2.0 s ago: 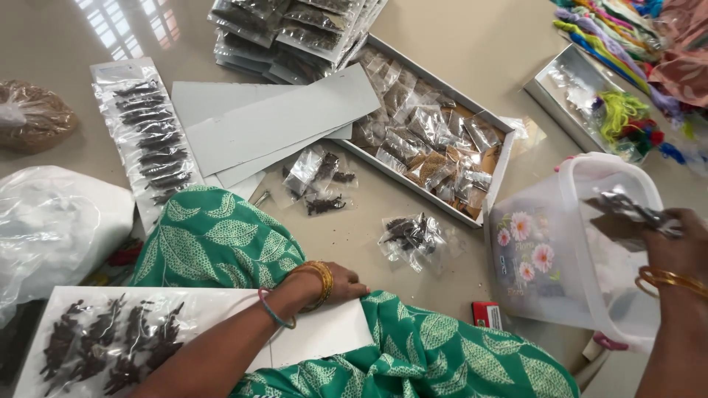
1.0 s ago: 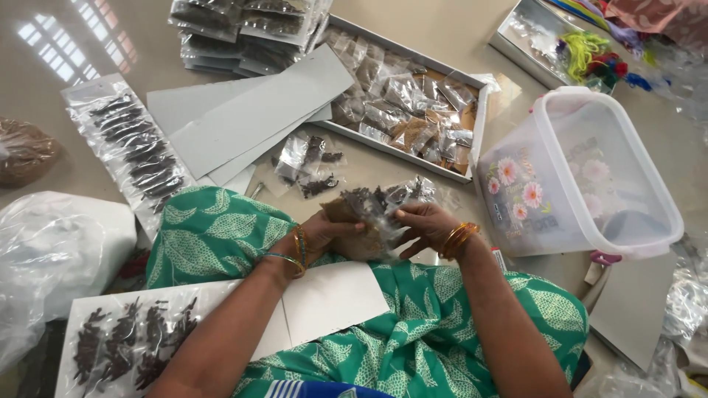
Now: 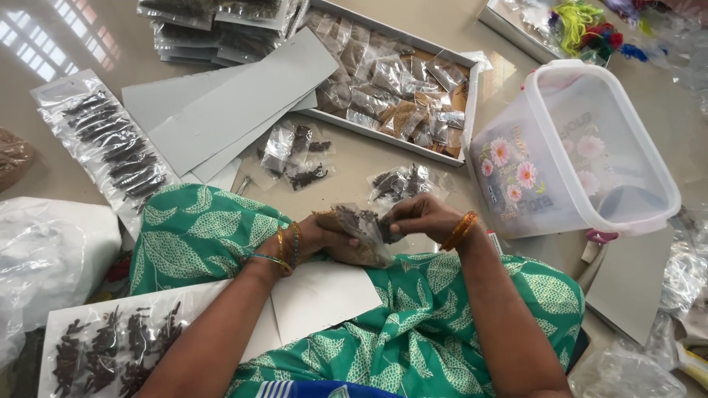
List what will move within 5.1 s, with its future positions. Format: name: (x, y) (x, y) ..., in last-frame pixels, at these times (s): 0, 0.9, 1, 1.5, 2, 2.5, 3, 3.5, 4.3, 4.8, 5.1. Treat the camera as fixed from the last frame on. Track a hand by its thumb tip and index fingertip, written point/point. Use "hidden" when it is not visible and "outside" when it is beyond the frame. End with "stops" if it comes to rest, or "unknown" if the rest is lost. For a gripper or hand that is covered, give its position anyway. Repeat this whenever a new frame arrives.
bunch of small spice packets: (356, 233) (357, 235) (357, 233) (352, 233) (353, 234) (348, 235) (350, 236) (334, 228) (344, 277) (355, 295) (356, 299)
small dark green spice packet: hidden hidden hidden hidden hidden hidden hidden hidden (363, 191) (403, 269) (382, 300)
left hand: (354, 248)/(364, 231) (352, 246)/(362, 227) (352, 245)/(361, 226) (353, 244)/(362, 226) (354, 244)/(364, 225) (351, 242)/(358, 226) (354, 246)/(362, 228) (341, 235)/(348, 219) (349, 258)/(358, 244) (357, 288)/(348, 265) (351, 296)/(337, 243)
right hand: (397, 234)/(383, 224) (402, 226)/(394, 214) (413, 204)/(409, 194) (396, 217)/(390, 215) (380, 214)/(374, 210) (431, 178)/(433, 182) (381, 218)/(377, 210) (404, 207)/(409, 190) (337, 228)/(347, 217) (407, 270)/(396, 268) (388, 310)/(382, 297)

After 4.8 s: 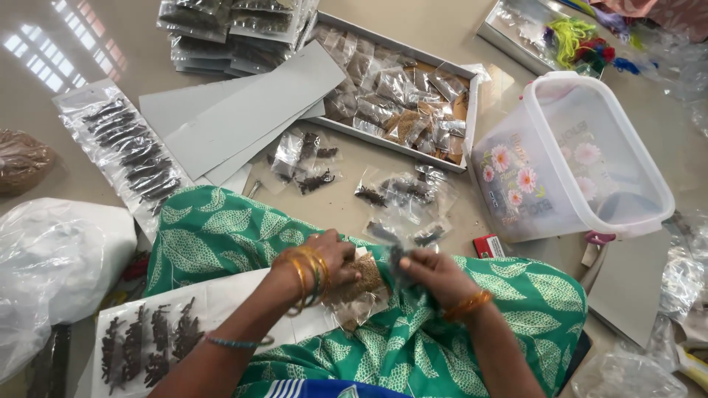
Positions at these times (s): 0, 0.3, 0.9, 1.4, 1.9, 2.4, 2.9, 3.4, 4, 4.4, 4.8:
white display card with clove packets: (238, 321) (238, 321) (238, 321) (238, 321) (238, 321) (238, 321) (236, 288) (240, 278) (240, 278) stops
grey metal stapler: hidden hidden hidden hidden hidden hidden hidden hidden hidden (371, 226) (438, 196)
bunch of small spice packets: (356, 290) (358, 296) (371, 290) (436, 151) (404, 123) stops
small dark green spice packet: (402, 263) (381, 291) (420, 229) (451, 179) (602, 119) hidden hidden hidden hidden hidden hidden
left hand: (358, 279)/(350, 258) (352, 288)/(339, 240) (373, 298)/(380, 251) (342, 223)/(339, 205) (305, 244)/(309, 231) (94, 307)/(62, 300) (119, 308)/(123, 290) (130, 335)/(77, 329) (193, 289)/(133, 261) (167, 302)/(93, 281) (168, 304)/(112, 279)
right hand: (406, 263)/(395, 263) (388, 300)/(382, 288) (390, 312)/(383, 296) (451, 161)/(449, 156) (613, 104)/(608, 111) (403, 211)/(402, 205) (397, 228)/(401, 220) (375, 257)/(377, 251) (363, 255)/(346, 236) (376, 231)/(365, 217) (440, 178)/(438, 168)

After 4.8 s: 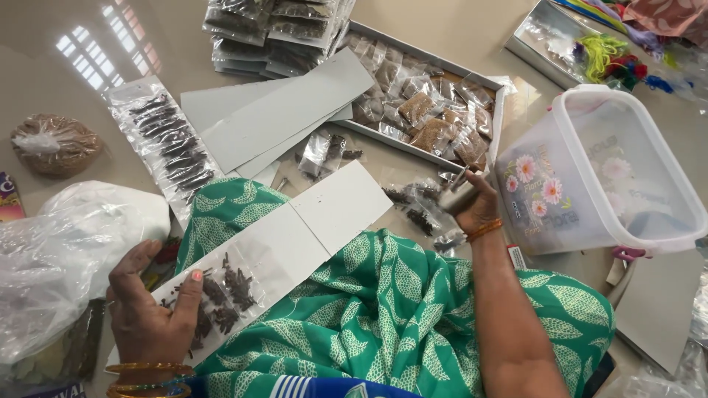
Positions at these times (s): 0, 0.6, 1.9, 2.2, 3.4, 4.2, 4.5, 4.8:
white display card with clove packets: (269, 261) (270, 257) (281, 247) (283, 248) (293, 239) (305, 247) (254, 245) (256, 253)
grey metal stapler: (458, 196) (427, 203) (295, 241) (311, 220) (331, 281) (315, 302) (402, 192) (409, 185)
small clear clove packet: (419, 221) (408, 233) (243, 270) (241, 274) (227, 271) (239, 271) (221, 260) (234, 256)
left hand: (197, 277)/(148, 248) (153, 260)/(164, 267) (292, 304)/(277, 256) (289, 299)/(280, 261) (286, 292)/(277, 261) (292, 311)/(282, 258) (260, 292)/(274, 258) (267, 301)/(278, 266)
right hand: (461, 178)/(459, 169) (416, 219)/(430, 197) (295, 257)/(287, 232) (299, 237)/(303, 213) (315, 268)/(316, 275) (299, 270)/(297, 254) (402, 188)/(390, 174) (399, 196)/(416, 179)

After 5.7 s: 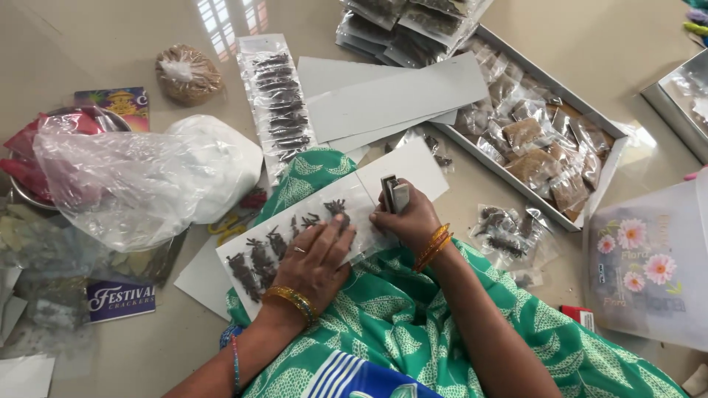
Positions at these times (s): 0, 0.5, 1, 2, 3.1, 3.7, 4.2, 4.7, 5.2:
white display card with clove packets: (334, 224) (334, 224) (344, 215) (330, 229) (337, 231) (329, 236) (327, 239) (330, 235) (342, 228)
grey metal stapler: (395, 195) (412, 220) (382, 238) (531, 202) (479, 244) (405, 217) (397, 190) (423, 217) (402, 245)
small clear clove packet: (313, 229) (308, 229) (313, 226) (306, 232) (311, 235) (300, 242) (303, 242) (302, 239) (306, 237)
small clear clove packet: (340, 214) (329, 211) (331, 208) (321, 210) (327, 213) (318, 218) (324, 223) (324, 219) (326, 216)
small clear clove packet: hidden hidden hidden (525, 265) hidden (355, 229) (350, 216) stops
left hand: (345, 264)/(347, 231) (349, 264)/(346, 227) (353, 262)/(349, 226) (356, 262)/(364, 226) (361, 262)/(364, 231) (352, 270)/(342, 244) (358, 268)/(373, 238) (360, 268)/(370, 237) (364, 265)/(372, 234)
right hand: (373, 215)/(386, 203) (403, 216)/(399, 203) (371, 221)/(367, 229) (514, 216)/(514, 215) (480, 252)/(488, 238) (394, 220)/(391, 203) (381, 208)/(390, 198) (415, 215)/(412, 194) (392, 228)/(386, 236)

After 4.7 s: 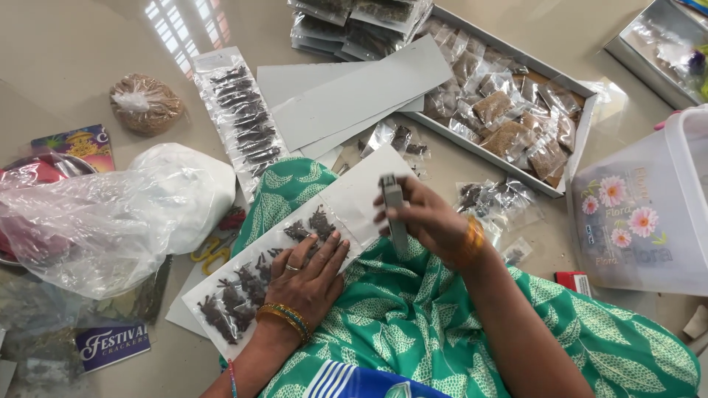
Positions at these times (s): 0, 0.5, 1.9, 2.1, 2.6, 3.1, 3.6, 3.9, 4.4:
white display card with clove packets: (304, 249) (316, 240) (345, 251) (335, 252) (321, 248) (321, 247) (316, 250) (309, 249) (309, 250)
grey metal stapler: (395, 216) (381, 245) (379, 290) (374, 285) (376, 285) (375, 258) (373, 265) (456, 232) (477, 211)
small clear clove packet: (322, 226) (322, 222) (335, 230) (332, 229) (324, 227) (326, 224) (327, 225) (313, 226) (317, 224)
left hand: (341, 277)/(345, 244) (344, 273)/(347, 241) (370, 292)/(366, 245) (363, 288)/(364, 242) (352, 271)/(349, 251) (356, 270)/(353, 242) (360, 276)/(357, 238) (343, 270)/(358, 237) (346, 273)/(350, 245)
right hand: (385, 216)/(382, 194) (367, 231)/(365, 239) (369, 270)/(358, 257) (363, 257)/(359, 243) (365, 263)/(366, 263) (367, 238)/(363, 242) (363, 247)/(360, 235) (452, 212)/(435, 207) (467, 207)/(500, 211)

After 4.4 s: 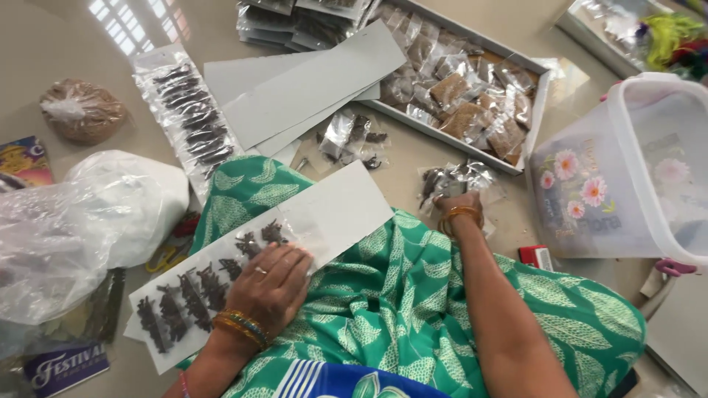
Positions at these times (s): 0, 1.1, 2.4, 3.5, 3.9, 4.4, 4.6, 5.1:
white display card with clove packets: (265, 263) (252, 272) (252, 273) (250, 267) (245, 265) (241, 275) (240, 273) (246, 274)
grey metal stapler: (445, 202) (360, 210) (339, 274) (476, 193) (455, 181) (367, 230) (371, 246) (354, 249)
small clear clove packet: (232, 270) (223, 279) (229, 279) (215, 279) (211, 281) stops
small clear clove packet: (249, 247) (241, 251) hidden (231, 253) (227, 253) stops
small clear clove packet: (273, 234) (264, 239) hidden (251, 237) stops
small clear clove packet: (431, 188) (286, 229) (287, 229) (269, 225) stops
small clear clove packet: hidden hidden hidden (449, 184) (432, 176) (306, 228) stops
left hand: (308, 283)/(309, 255) (303, 284)/(306, 247) (316, 278)/(321, 231) (308, 273)/(303, 235) (305, 276)/(296, 245) (306, 281)/(309, 239) stops
right hand: (435, 199)/(467, 200) (340, 216)/(354, 190) (328, 240)/(321, 231) (454, 202)/(477, 200) (426, 181)/(435, 171) (343, 233)/(358, 219) (352, 239)/(362, 225) (344, 229)/(337, 238)

